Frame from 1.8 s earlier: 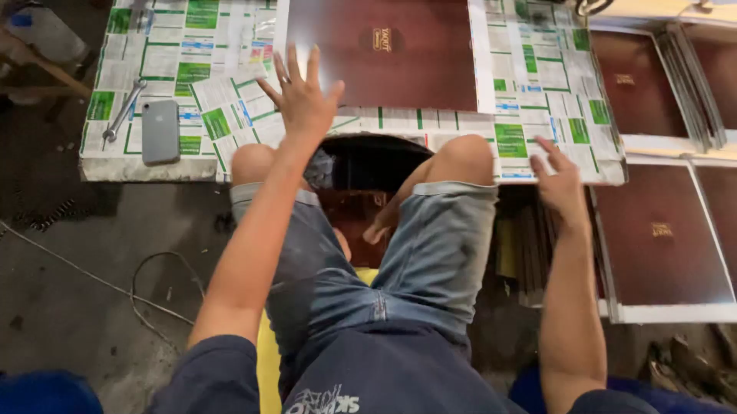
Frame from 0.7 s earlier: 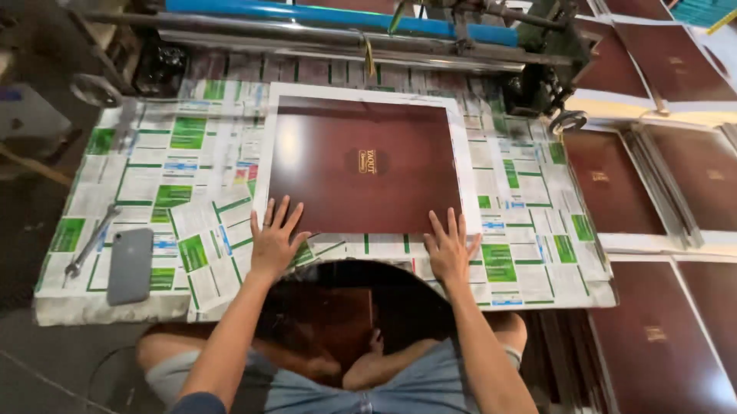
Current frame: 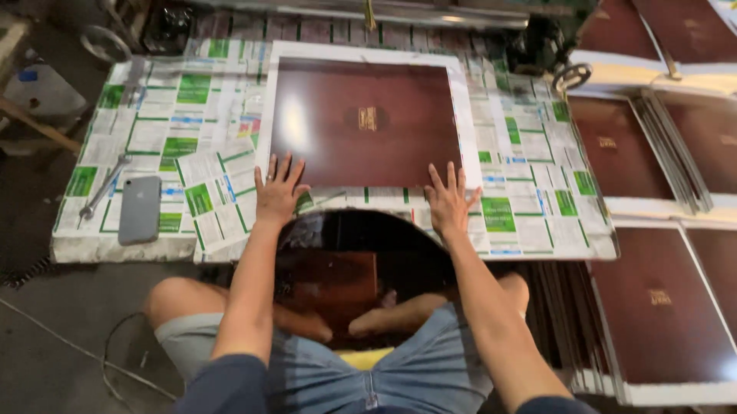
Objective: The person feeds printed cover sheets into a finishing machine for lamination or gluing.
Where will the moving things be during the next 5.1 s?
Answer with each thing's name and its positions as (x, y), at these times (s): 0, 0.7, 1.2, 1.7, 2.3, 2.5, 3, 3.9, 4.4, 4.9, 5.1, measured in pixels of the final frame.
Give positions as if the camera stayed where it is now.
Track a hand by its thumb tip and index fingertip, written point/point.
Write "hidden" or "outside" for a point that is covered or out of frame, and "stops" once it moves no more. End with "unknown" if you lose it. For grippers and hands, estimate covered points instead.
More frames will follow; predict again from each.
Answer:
maroon printed cover sheet: (366, 118) (366, 117) (365, 124) (361, 114) (360, 70) (355, 53) (361, 47) hidden hidden hidden hidden
maroon printed cover sheet: hidden hidden (368, 176) (368, 176) (368, 176) (368, 176) (368, 176) (370, 118) (366, 94) (365, 61) (366, 51)
left hand: (309, 187)/(301, 160) (306, 184)/(302, 165) (319, 206)/(335, 195) (343, 215)/(340, 184) (343, 219)/(340, 179) (341, 215)/(339, 177) (343, 220)/(341, 182) (337, 227)/(344, 192) (338, 221)/(346, 186) stops
right hand: (428, 189)/(431, 167) (392, 191)/(399, 160) (401, 170)/(392, 163) (372, 193)/(377, 164) (359, 150)/(372, 122) (356, 132)/(368, 106) (352, 184)/(363, 152) (392, 168)/(377, 147) (368, 181)/(378, 152) (371, 139)/(384, 114) (369, 131)/(384, 106)

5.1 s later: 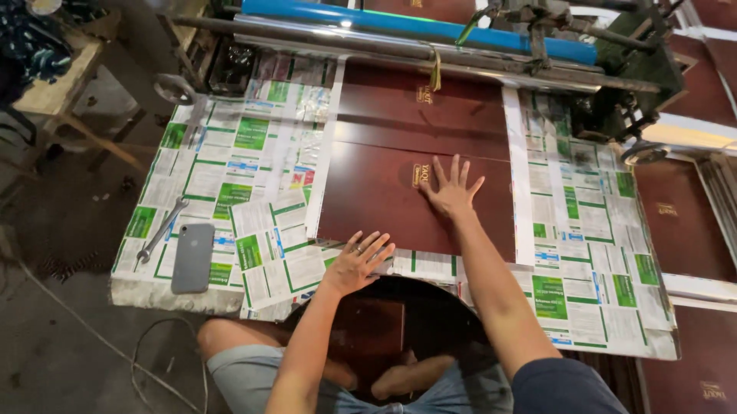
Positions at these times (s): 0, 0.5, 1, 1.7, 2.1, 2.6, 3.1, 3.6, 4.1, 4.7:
maroon printed cover sheet: (417, 193) (417, 193) (428, 171) (415, 132) (412, 101) (416, 87) (416, 87) hidden hidden hidden
maroon printed cover sheet: hidden hidden (406, 221) (406, 221) (406, 221) (406, 221) (418, 178) (418, 165) (420, 130) (417, 101)
right hand: (418, 184)/(436, 157) (434, 252)/(424, 226) (451, 227)/(442, 207) (414, 219)/(427, 189) (415, 180)/(429, 152) (410, 257)/(424, 220) (460, 233)/(437, 211) (414, 252)/(425, 221) (413, 212)/(427, 183) (412, 178)/(429, 151)

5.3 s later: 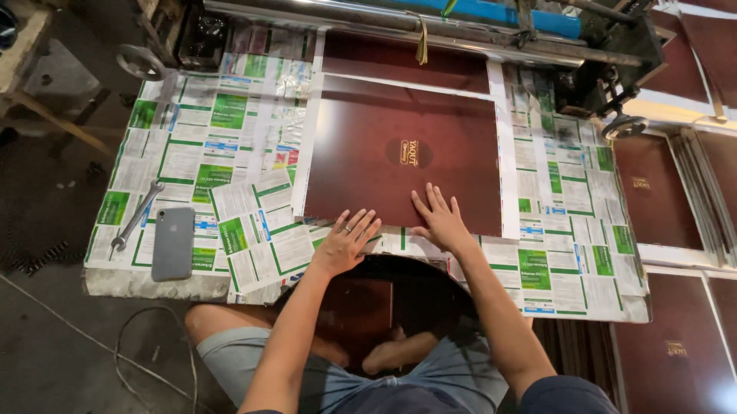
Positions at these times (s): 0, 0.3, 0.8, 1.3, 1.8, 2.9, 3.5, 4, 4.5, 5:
maroon printed cover sheet: (408, 152) (410, 148) (409, 131) (406, 106) (409, 70) hidden hidden hidden hidden hidden
maroon printed cover sheet: hidden hidden (399, 208) (399, 208) (399, 208) (418, 129) (415, 104) (414, 74) (414, 74) hidden
left hand: (364, 256)/(379, 221) (370, 245)/(389, 232) (363, 249)/(379, 221) (364, 253)/(380, 223) (360, 246)/(378, 220) (366, 244)/(381, 221) (362, 243)/(381, 219) (361, 243)/(380, 223) (375, 258)/(377, 202) (332, 212)/(330, 195)
right hand: (410, 233)/(414, 193) (420, 220)/(415, 196) (409, 218)/(416, 190) (405, 198)/(419, 167) (402, 158)/(421, 129) (445, 208)/(433, 184) (406, 197)/(420, 166) (416, 143)/(437, 105) (509, 78)/(525, 68) (461, 227)/(455, 207)

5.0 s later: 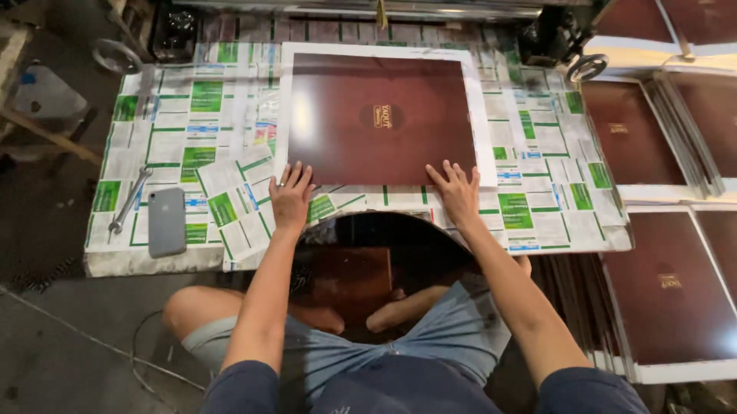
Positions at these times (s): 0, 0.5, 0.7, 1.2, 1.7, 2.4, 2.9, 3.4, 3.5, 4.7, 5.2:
maroon printed cover sheet: (381, 116) (373, 98) (367, 105) (362, 74) (361, 43) (361, 25) (361, 25) hidden hidden hidden hidden
maroon printed cover sheet: hidden hidden hidden (369, 157) (369, 157) (369, 157) (378, 90) (371, 89) (369, 81) (370, 45) hidden
maroon printed cover sheet: hidden hidden hidden hidden hidden hidden (370, 168) (370, 168) (370, 168) (370, 168) (374, 104)
left hand: (312, 184)/(308, 168) (322, 193)/(326, 179) (332, 204)/(330, 180) (334, 203)/(336, 177) (332, 203)/(334, 178) (325, 196)/(322, 172) (333, 214)/(328, 183) (335, 225)/(328, 183) (336, 225)/(329, 183) (337, 227)/(330, 186) (341, 228)/(334, 189)
right hand: (437, 184)/(429, 164) (452, 169)/(432, 153) (417, 191)/(416, 166) (385, 171)/(395, 142) (379, 143)/(392, 113) (391, 192)/(389, 162) (411, 154)/(401, 135) (382, 171)/(391, 142) (379, 164)/(390, 135) (393, 197)/(387, 166) (403, 172)/(388, 153)

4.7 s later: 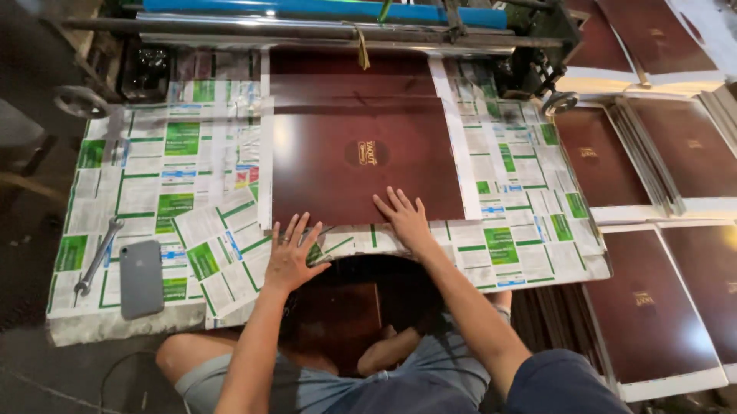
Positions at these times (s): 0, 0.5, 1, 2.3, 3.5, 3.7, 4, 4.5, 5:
maroon printed cover sheet: (366, 153) (364, 138) (362, 127) (360, 72) hidden hidden hidden hidden hidden
maroon printed cover sheet: hidden (362, 212) (362, 212) (364, 157) (351, 118) (348, 105) (342, 84) (349, 74) hidden
maroon printed cover sheet: hidden hidden hidden hidden (290, 196) (290, 196) (290, 196) (290, 196) (356, 200)
left hand: (327, 264)/(319, 222) (331, 264)/(323, 225) (330, 266)/(323, 225) (312, 232)/(314, 215) (330, 244)/(330, 225) (325, 239)/(329, 222) (321, 236)/(321, 217) (325, 234)/(327, 218) (314, 233)/(323, 217)
right hand: (382, 227)/(376, 196) (393, 204)/(377, 185) (371, 207)/(383, 177) (377, 219)/(374, 199) (365, 200)/(374, 167) (361, 189)/(371, 157) (353, 162)/(364, 131) (384, 235)/(378, 201) (399, 208)/(378, 195)

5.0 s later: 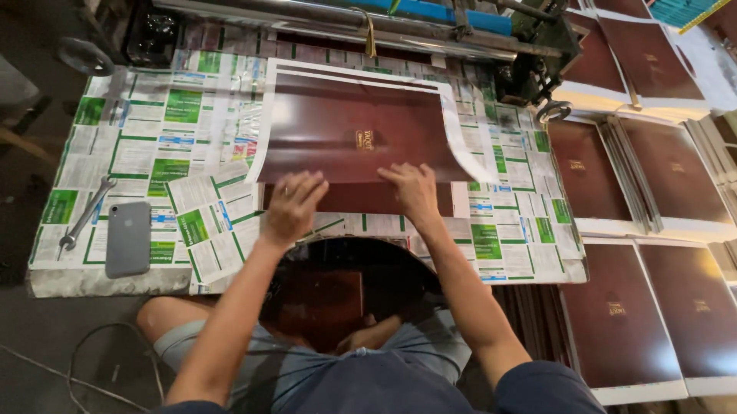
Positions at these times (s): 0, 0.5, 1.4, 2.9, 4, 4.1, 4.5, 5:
maroon printed cover sheet: (365, 138) (358, 107) (362, 41) hidden hidden hidden hidden hidden
maroon printed cover sheet: (359, 198) (359, 198) (359, 198) (363, 117) (359, 52) (359, 52) (359, 52) hidden
maroon printed cover sheet: hidden hidden hidden (369, 148) (369, 148) (369, 148) (379, 128) (372, 117)
left hand: (313, 198)/(323, 183) (326, 222)/(329, 198) (323, 213)/(325, 192) (327, 220)/(334, 202) (325, 216)/(327, 197) (326, 216)/(328, 198) (336, 212)/(340, 197) (328, 215)/(329, 194)
right hand: (395, 187)/(377, 172) (366, 207)/(376, 176) (355, 146)/(373, 119) (370, 208)/(382, 178) (353, 207)/(367, 169) (363, 236)/(372, 194) (416, 185)/(399, 161) (373, 206)/(383, 177)

